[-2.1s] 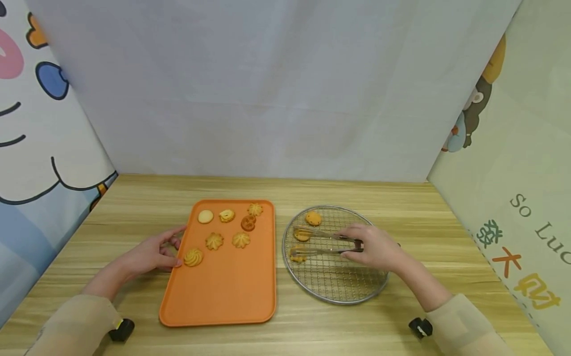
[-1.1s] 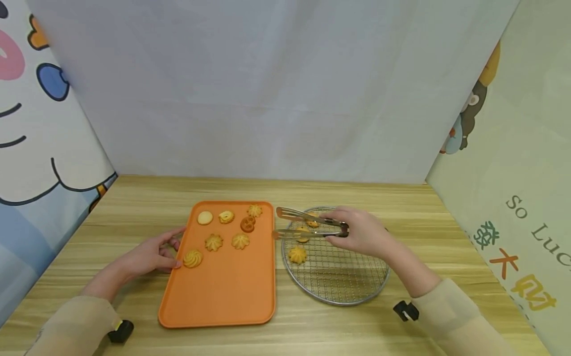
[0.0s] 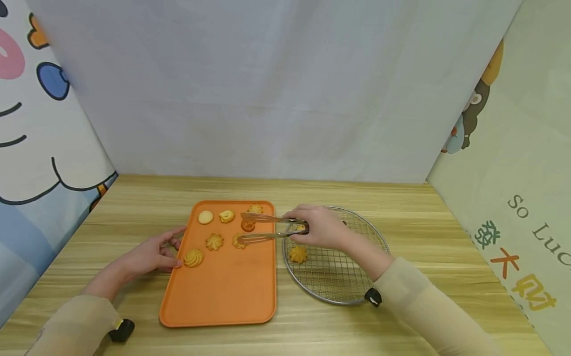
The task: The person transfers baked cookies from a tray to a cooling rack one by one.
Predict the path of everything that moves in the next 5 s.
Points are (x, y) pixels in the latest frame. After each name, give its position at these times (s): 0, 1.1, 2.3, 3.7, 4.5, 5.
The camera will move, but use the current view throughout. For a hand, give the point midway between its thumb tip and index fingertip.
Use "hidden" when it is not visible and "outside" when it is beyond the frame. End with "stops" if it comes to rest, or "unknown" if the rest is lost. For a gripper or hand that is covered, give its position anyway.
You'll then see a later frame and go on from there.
metal tongs: (276, 227) (263, 234) (262, 234) (292, 213) (329, 207) (344, 210)
flower-shaped ridged cookie: (240, 241) (240, 241) (240, 239) (261, 216) (300, 207) (316, 207)
right hand: (283, 226) (271, 229) (271, 231) (298, 214) (334, 209) (346, 213)

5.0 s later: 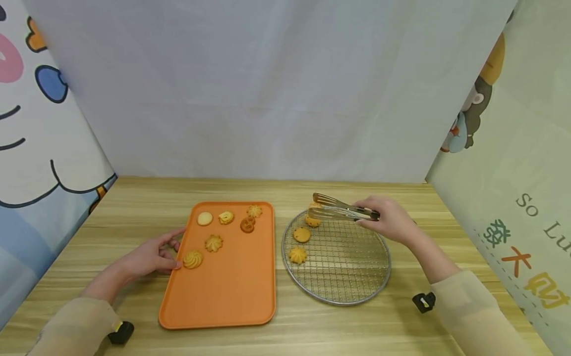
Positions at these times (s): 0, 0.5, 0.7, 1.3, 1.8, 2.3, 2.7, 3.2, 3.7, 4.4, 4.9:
metal tongs: (344, 210) (354, 214) (355, 216) (354, 218) (357, 216) (358, 214) (356, 210) (346, 207) (328, 205) (289, 215) (262, 226)
flower-shaped ridged cookie: (316, 208) (327, 211) (329, 214) (329, 217) stops
right hand: (346, 213) (355, 216) (355, 219) (356, 220) (358, 219) (359, 217) (357, 213) (348, 210) (331, 208) (295, 215) (273, 226)

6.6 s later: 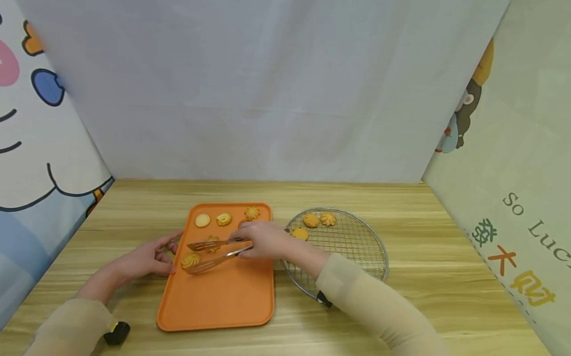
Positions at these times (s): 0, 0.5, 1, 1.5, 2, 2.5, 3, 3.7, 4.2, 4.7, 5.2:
metal tongs: (222, 250) (217, 252) (217, 253) (218, 253) (223, 250) (232, 245) (243, 237) (278, 225) (309, 217) (331, 219) (347, 223)
round swirl cookie: (189, 261) (189, 261) (189, 261) (191, 261) (195, 258) (203, 255) (211, 246) (242, 232) (269, 222) (292, 219) (307, 221)
right hand: (233, 246) (230, 246) (231, 247) (231, 247) (236, 245) (246, 240) (257, 234) (288, 222) (315, 217) (337, 218) (350, 224)

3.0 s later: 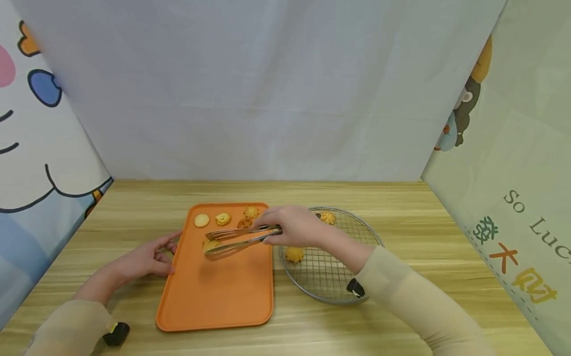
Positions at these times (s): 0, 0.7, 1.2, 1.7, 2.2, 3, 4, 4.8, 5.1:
metal tongs: (243, 237) (277, 225) (308, 217) (330, 218) (346, 222) (353, 233) stops
round swirl cookie: (211, 246) (241, 232) (268, 221) (291, 219) (306, 221) (318, 231) (318, 236) stops
right hand: (256, 234) (287, 222) (314, 217) (336, 217) (349, 223) (353, 232) (351, 235) (352, 234) (353, 231)

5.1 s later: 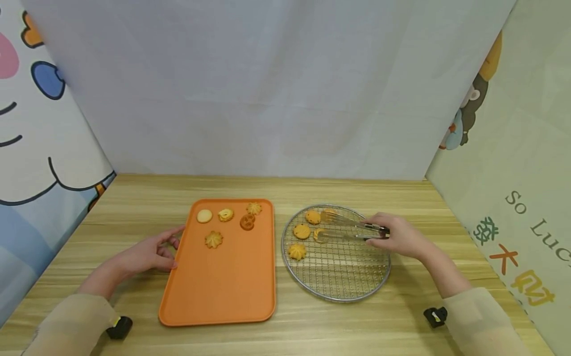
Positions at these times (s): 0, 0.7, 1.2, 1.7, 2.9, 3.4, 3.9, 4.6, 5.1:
metal tongs: (353, 228) (349, 220) (338, 212) (316, 211) (259, 218) (244, 227) (239, 231) (235, 232) (234, 232)
right hand: (355, 229) (351, 222) (341, 215) (321, 212) (270, 218) (255, 225) (250, 227) (246, 229) (245, 229)

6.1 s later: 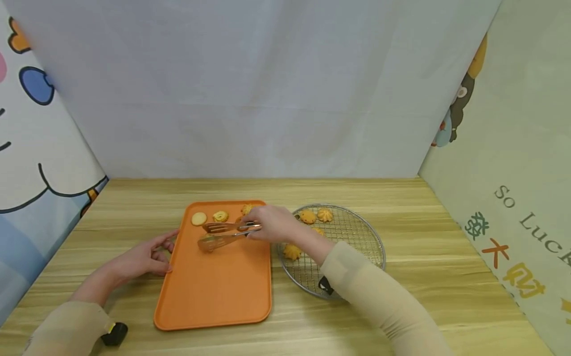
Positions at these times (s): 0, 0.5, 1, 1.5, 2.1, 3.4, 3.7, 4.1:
metal tongs: (231, 232) (236, 228) (246, 220) (261, 208) (289, 200) (356, 211) (366, 218) (371, 231)
flower-shaped ridged cookie: (209, 238) (211, 233) (219, 225) (230, 211) (254, 202) (311, 209) (322, 218) (331, 232)
right hand: (243, 228) (248, 225) (257, 218) (271, 208) (298, 202) (358, 213) (366, 221) (372, 231)

